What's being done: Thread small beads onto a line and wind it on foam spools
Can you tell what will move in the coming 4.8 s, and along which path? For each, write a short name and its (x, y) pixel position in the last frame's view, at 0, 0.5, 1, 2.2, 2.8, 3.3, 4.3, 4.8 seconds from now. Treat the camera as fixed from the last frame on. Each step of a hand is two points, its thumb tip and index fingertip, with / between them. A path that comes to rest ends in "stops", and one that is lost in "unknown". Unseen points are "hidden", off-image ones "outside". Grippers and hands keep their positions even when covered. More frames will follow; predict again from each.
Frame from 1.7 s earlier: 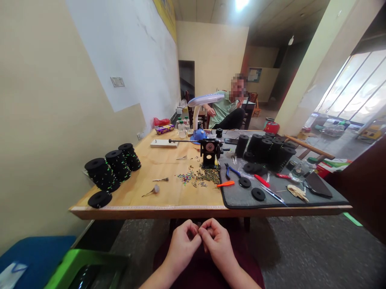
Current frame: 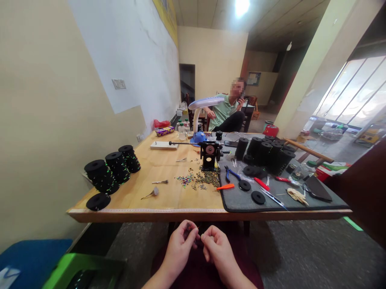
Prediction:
tan bundle of bead-threading wires: (189, 232) (191, 233) (194, 235) (187, 229) (183, 236) (188, 227) (177, 199) (174, 189)
dark bead-wire bundle with white stem: (161, 182) (161, 182) (161, 182) (161, 182) (161, 182) (161, 182) (161, 182) (166, 171)
left hand: (200, 228)/(197, 233) (200, 233)/(200, 237) (201, 235)/(202, 239) (197, 225)/(198, 231) (196, 233)/(195, 232) (204, 223)/(199, 231) (175, 189)/(178, 183) (164, 173)/(168, 173)
right hand: (200, 231)/(205, 241) (202, 227)/(206, 236) (204, 228)/(207, 233) (201, 240)/(205, 243) (208, 229)/(213, 237) (208, 231)/(207, 228) (210, 221)/(210, 227) (210, 222)/(210, 227)

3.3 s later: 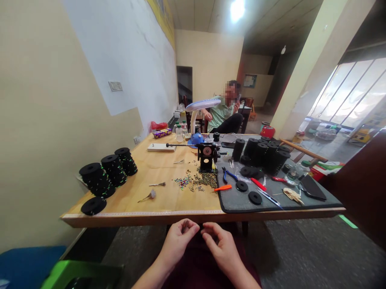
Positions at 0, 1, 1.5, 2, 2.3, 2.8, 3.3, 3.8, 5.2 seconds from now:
tan bundle of bead-threading wires: (184, 229) (174, 200) (171, 191) stops
dark bead-wire bundle with white stem: (159, 185) (159, 185) (163, 173) (197, 241) (197, 242) (197, 241) (196, 242) (197, 241) (193, 243)
left hand: (200, 224)/(196, 232) (172, 191)/(175, 185) (161, 175)/(165, 175) (198, 236)/(193, 237) (200, 239)/(195, 242) (201, 239)/(195, 244) (201, 240)/(194, 244) (201, 239)/(194, 242) (199, 240)/(195, 241)
right hand: (205, 232)/(204, 229) (207, 222)/(207, 229) (206, 224)/(207, 229) (203, 228)/(207, 236) (198, 231)/(202, 239) (196, 235)/(200, 241) (196, 233)/(199, 241) (198, 232)/(200, 239) (193, 241)/(199, 252)

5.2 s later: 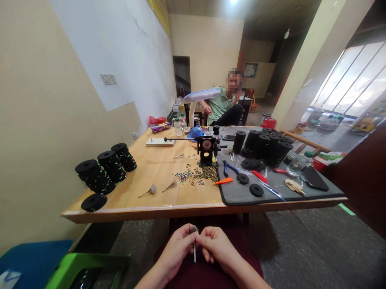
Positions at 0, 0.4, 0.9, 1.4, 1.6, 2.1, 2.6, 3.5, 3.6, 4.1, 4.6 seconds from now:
dark bead-wire bundle with white stem: (194, 239) (194, 239) (194, 240) (194, 240) (194, 240) (194, 241) (196, 238) (187, 233) (188, 232) (178, 232) (183, 229)
left hand: (201, 233)/(197, 234) (201, 234)/(196, 235) (200, 234)/(196, 235) (200, 234)/(196, 236) (201, 234)/(197, 236) (203, 235)/(199, 239) (204, 233)/(200, 235) (201, 226)/(200, 230) (200, 224)/(199, 230) (192, 221)/(190, 224) (199, 222)/(197, 228)
right hand: (195, 234)/(201, 244) (194, 236)/(200, 245) (195, 236)/(200, 246) (194, 236)/(200, 246) (195, 234)/(200, 245) (197, 231)/(201, 234) (205, 222)/(209, 229) (199, 231)/(203, 235) (198, 236)/(203, 239) (207, 230)/(211, 232) (202, 228)/(207, 235)

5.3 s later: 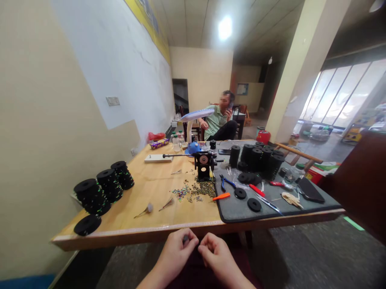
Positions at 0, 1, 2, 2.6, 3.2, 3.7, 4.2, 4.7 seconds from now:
dark bead-wire bundle with white stem: (186, 240) hidden (178, 206) stops
left hand: (196, 238)/(196, 245) (192, 201)/(194, 203) (199, 249)/(193, 242) (200, 248)/(194, 240) (194, 251)/(196, 233) (200, 249)/(199, 250) (193, 232)/(188, 241) (184, 227)/(181, 235)
right hand: (196, 246)/(203, 250) (212, 237)/(215, 247) (199, 257)/(203, 261) (200, 257)/(203, 259) (196, 249)/(202, 258) (200, 255)/(200, 263) (205, 252)/(204, 259) (218, 240)/(214, 242)

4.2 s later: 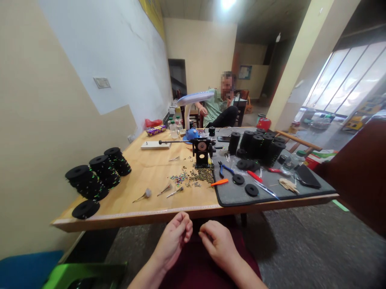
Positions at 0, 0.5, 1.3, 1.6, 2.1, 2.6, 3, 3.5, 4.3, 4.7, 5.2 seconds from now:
dark bead-wire bundle with white stem: (176, 192) (176, 192) (176, 192) (179, 189) (188, 216) (195, 237) (196, 238) (192, 236) (191, 236) (190, 236) (191, 239)
left hand: (191, 216)/(186, 224) (181, 211)/(179, 218) (194, 219)/(193, 229) (180, 194)/(182, 191) (191, 211)/(190, 210) (200, 231)/(195, 235) (202, 232)/(195, 237) (200, 230)/(196, 234) (199, 230)/(196, 235) (199, 233)/(196, 237) (200, 235)/(197, 240)
right hand: (203, 233)/(202, 239) (215, 222)/(211, 224) (196, 234)/(197, 240) (203, 220)/(207, 228) (206, 220)/(208, 226) (198, 225)/(202, 232) (197, 227)/(202, 233) (197, 228)/(201, 237) (195, 235)/(200, 243) (196, 231)/(199, 236) (201, 225)/(204, 232)

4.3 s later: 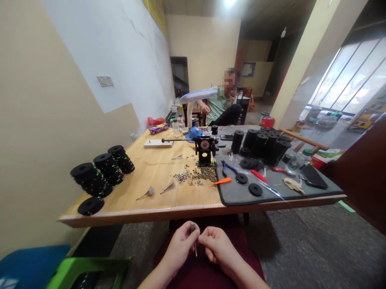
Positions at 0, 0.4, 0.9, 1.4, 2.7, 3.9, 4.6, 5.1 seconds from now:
tan bundle of bead-threading wires: (169, 187) (169, 187) (169, 187) (169, 187) (169, 187) (169, 187) (170, 183) (193, 228)
dark bead-wire bundle with white stem: (194, 235) (193, 235) (194, 238) (193, 236) (181, 232) (183, 214) (181, 192) (181, 192)
left hand: (202, 229)/(199, 233) (202, 232)/(199, 236) (203, 234)/(200, 239) (202, 237)/(200, 238) (193, 231)/(192, 229) (189, 212)/(189, 215) (168, 185)/(172, 180) (196, 226)/(189, 232)
right hand: (198, 234)/(203, 242) (198, 230)/(202, 234) (204, 224)/(207, 231) (205, 222)/(208, 230) (208, 231)/(210, 233) (201, 230)/(205, 235) (208, 219)/(209, 227) (202, 223)/(204, 231)

